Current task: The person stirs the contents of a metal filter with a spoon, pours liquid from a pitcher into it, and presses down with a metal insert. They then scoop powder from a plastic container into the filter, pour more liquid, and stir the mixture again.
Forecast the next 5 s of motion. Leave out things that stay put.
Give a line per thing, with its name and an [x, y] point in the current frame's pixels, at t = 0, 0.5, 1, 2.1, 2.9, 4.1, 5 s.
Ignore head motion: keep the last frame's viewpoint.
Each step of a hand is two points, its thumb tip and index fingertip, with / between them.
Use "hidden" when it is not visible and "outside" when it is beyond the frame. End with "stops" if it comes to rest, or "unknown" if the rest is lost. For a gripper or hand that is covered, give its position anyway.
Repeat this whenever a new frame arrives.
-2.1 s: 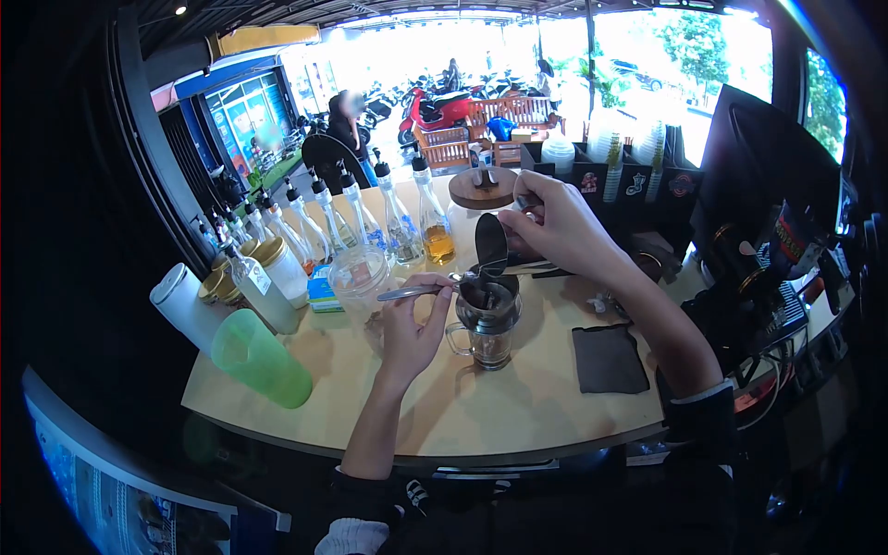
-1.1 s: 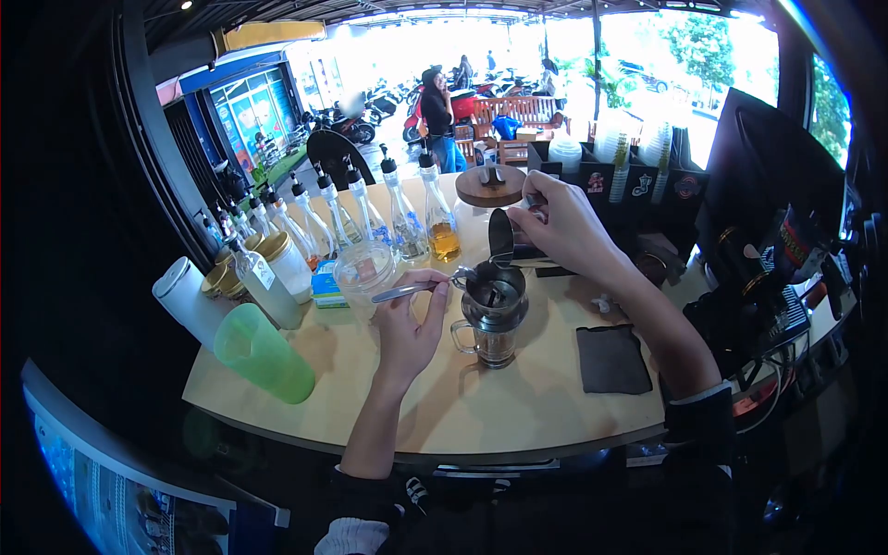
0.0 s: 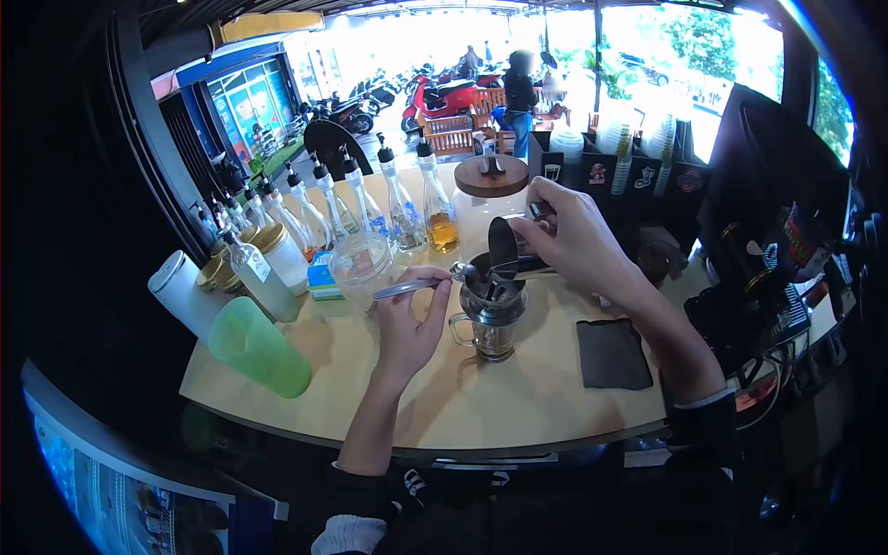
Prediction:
stainless steel pitcher: [520, 246] [539, 254] [567, 263] [560, 306] stops
metal spoon: [422, 283] [435, 279] [443, 283] [486, 278] [533, 284] [529, 274] [529, 273]
left hand: [445, 280]/[444, 273] [455, 280]/[453, 272] [456, 280]/[455, 271] [483, 287]/[492, 269] [515, 305]/[481, 250] [503, 308]/[482, 242] [498, 309]/[491, 241]
right hand: [516, 222]/[536, 212] [537, 229]/[556, 220] [579, 237]/[599, 249] [553, 285]/[551, 245] [530, 281]/[523, 269] [555, 269]/[538, 269] [556, 258]/[539, 261]

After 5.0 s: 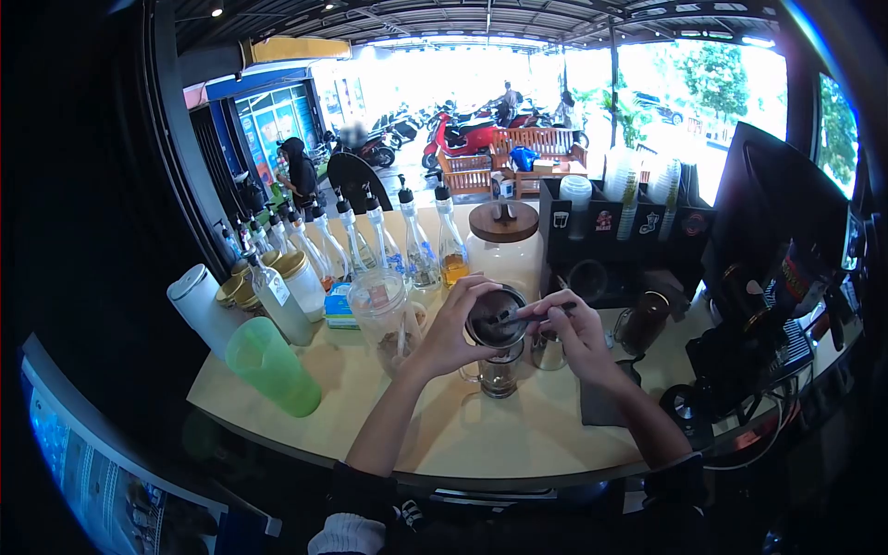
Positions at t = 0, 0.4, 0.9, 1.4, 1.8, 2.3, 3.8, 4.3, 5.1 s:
stainless steel pitcher: [547, 345] [547, 345] [547, 345] [547, 345] [547, 345] [547, 345] [554, 338] [568, 306] [535, 264]
metal spoon: [529, 315] [525, 306] [533, 290] [529, 306] [529, 316] [583, 298] [544, 381] stops
left hand: [502, 347]/[498, 284] [499, 350]/[501, 287] [495, 350]/[499, 287] [498, 346]/[490, 286] [496, 347]/[494, 289] [505, 339]/[491, 278] [509, 350]/[488, 289] [508, 342]/[476, 280] [518, 340]/[480, 263]
right hand: [555, 302]/[540, 305] [553, 282]/[541, 287] [544, 268]/[535, 275] [540, 290]/[536, 289] [547, 281]/[538, 287] [647, 274]/[632, 279] [581, 327]/[580, 323] [591, 287]/[595, 297] [539, 242]/[558, 234]

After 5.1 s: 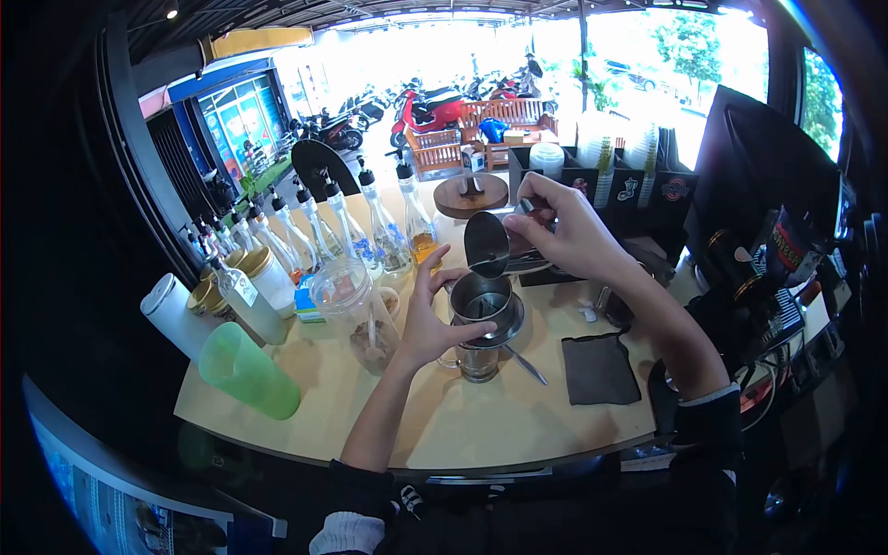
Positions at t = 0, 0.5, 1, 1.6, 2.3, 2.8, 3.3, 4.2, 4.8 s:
stainless steel pitcher: [502, 244] [497, 246] [493, 250] [505, 247] [493, 258] [506, 256] [526, 250] [532, 322] [529, 323]
metal coffee filter: [484, 307] [486, 306] [486, 307] [483, 306] [471, 299] [464, 300] [459, 296] [468, 308] [462, 307]
left hand: [492, 325]/[445, 243] [494, 324]/[448, 242] [494, 327]/[451, 243] [492, 328]/[446, 244] [488, 319]/[435, 235] [483, 325]/[434, 238] [475, 320]/[423, 237] [479, 328]/[433, 249] [444, 338]/[396, 270]
right hand: [507, 218]/[527, 207] [498, 226]/[520, 208] [493, 236]/[515, 216] [505, 235]/[527, 215] [497, 246]/[515, 224] [509, 240]/[528, 223] [542, 224]/[559, 230] [557, 303]/[561, 314] [554, 308]/[557, 307]

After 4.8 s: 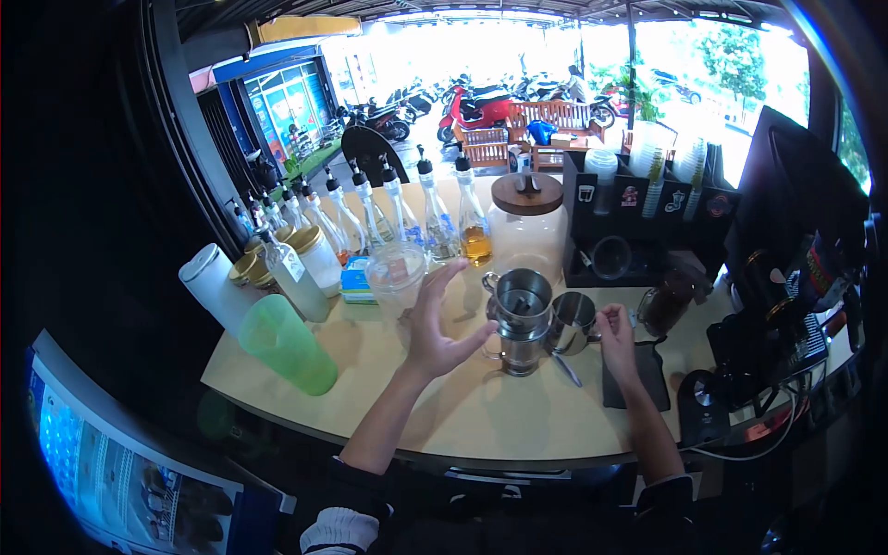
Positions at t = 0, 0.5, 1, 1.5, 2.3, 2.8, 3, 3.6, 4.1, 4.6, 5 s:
clear plastic powder container: [400, 289] [410, 294] [426, 324] [446, 331] [445, 332] [444, 328] [443, 325] [433, 313] [416, 304] [412, 309] [411, 309]
white plastic spoon: hidden hidden hidden hidden hidden [429, 342] [433, 332] [452, 290] [559, 265] [557, 284] [544, 283]
left hand: [497, 327]/[458, 256] [432, 333]/[398, 284] [434, 362]/[406, 302] [436, 367]/[415, 306] [436, 365]/[413, 305] [435, 364]/[411, 302] [433, 361]/[408, 302] [434, 356]/[404, 302] [435, 346]/[407, 302] stops
right hand: [598, 311]/[601, 310] [521, 294]/[526, 288] [406, 343]/[419, 345] [460, 345]/[451, 339] [445, 350]/[444, 341] [436, 334]/[429, 333] [445, 328]/[436, 321] [473, 297]/[466, 293] [586, 272]/[571, 259] [588, 298]/[576, 282] [582, 303]/[568, 284]

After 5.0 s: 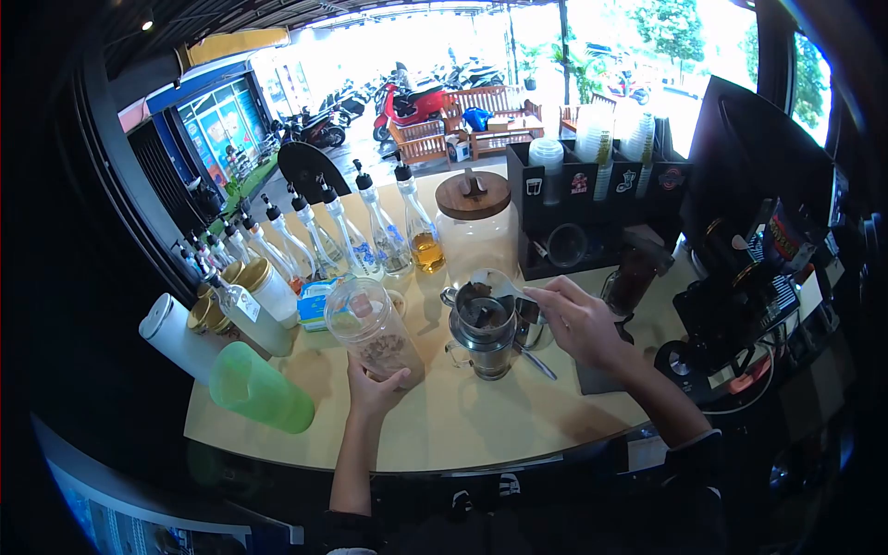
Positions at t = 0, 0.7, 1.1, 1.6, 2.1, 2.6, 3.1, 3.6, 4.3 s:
stainless steel pitcher: [529, 326] [529, 326] [529, 326] [529, 326] [529, 326] [536, 317] [536, 319] [556, 283] [529, 262]
white plastic spoon: [504, 287] [486, 278] [373, 305] [391, 336] stops
left hand: [408, 368]/[373, 331] [407, 367]/[369, 338] [401, 370]/[357, 336] [393, 371]/[340, 338] [457, 356]/[434, 340] [489, 351]/[436, 280] [492, 344]/[447, 282] [493, 346]/[471, 304] [494, 346]/[470, 303]
right hand: [546, 306]/[530, 290] [534, 308]/[514, 287] [389, 302]/[375, 300] [391, 304]/[370, 298] [552, 292]/[549, 276] [561, 296]/[559, 305] [560, 305]/[559, 318] [586, 259]/[588, 273] [533, 231]/[550, 227]

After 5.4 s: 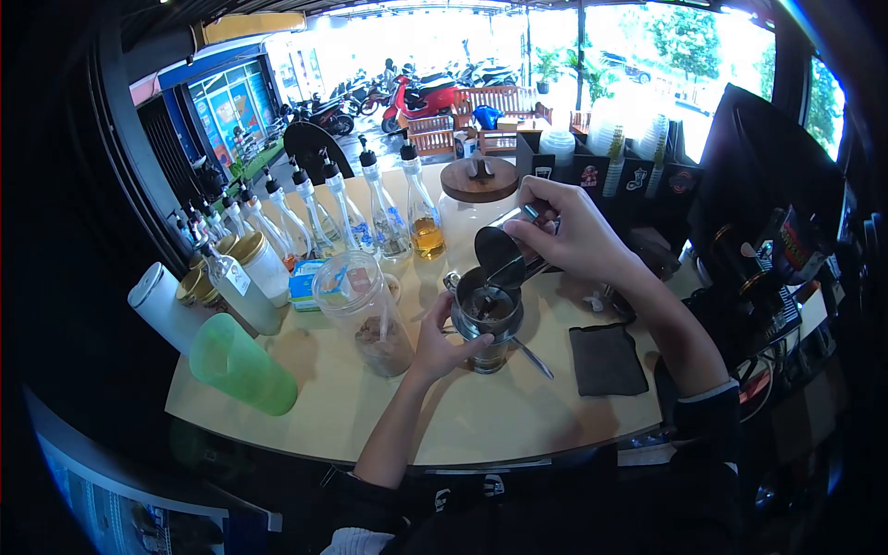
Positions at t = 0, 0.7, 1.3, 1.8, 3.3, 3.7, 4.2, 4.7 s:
right hand: [509, 222]/[529, 215] [517, 221]/[543, 213] [505, 214]/[528, 203] [512, 219]/[537, 212] [529, 221]/[550, 214] [522, 215]/[540, 203] [508, 221]/[529, 213] [527, 222]/[548, 219]

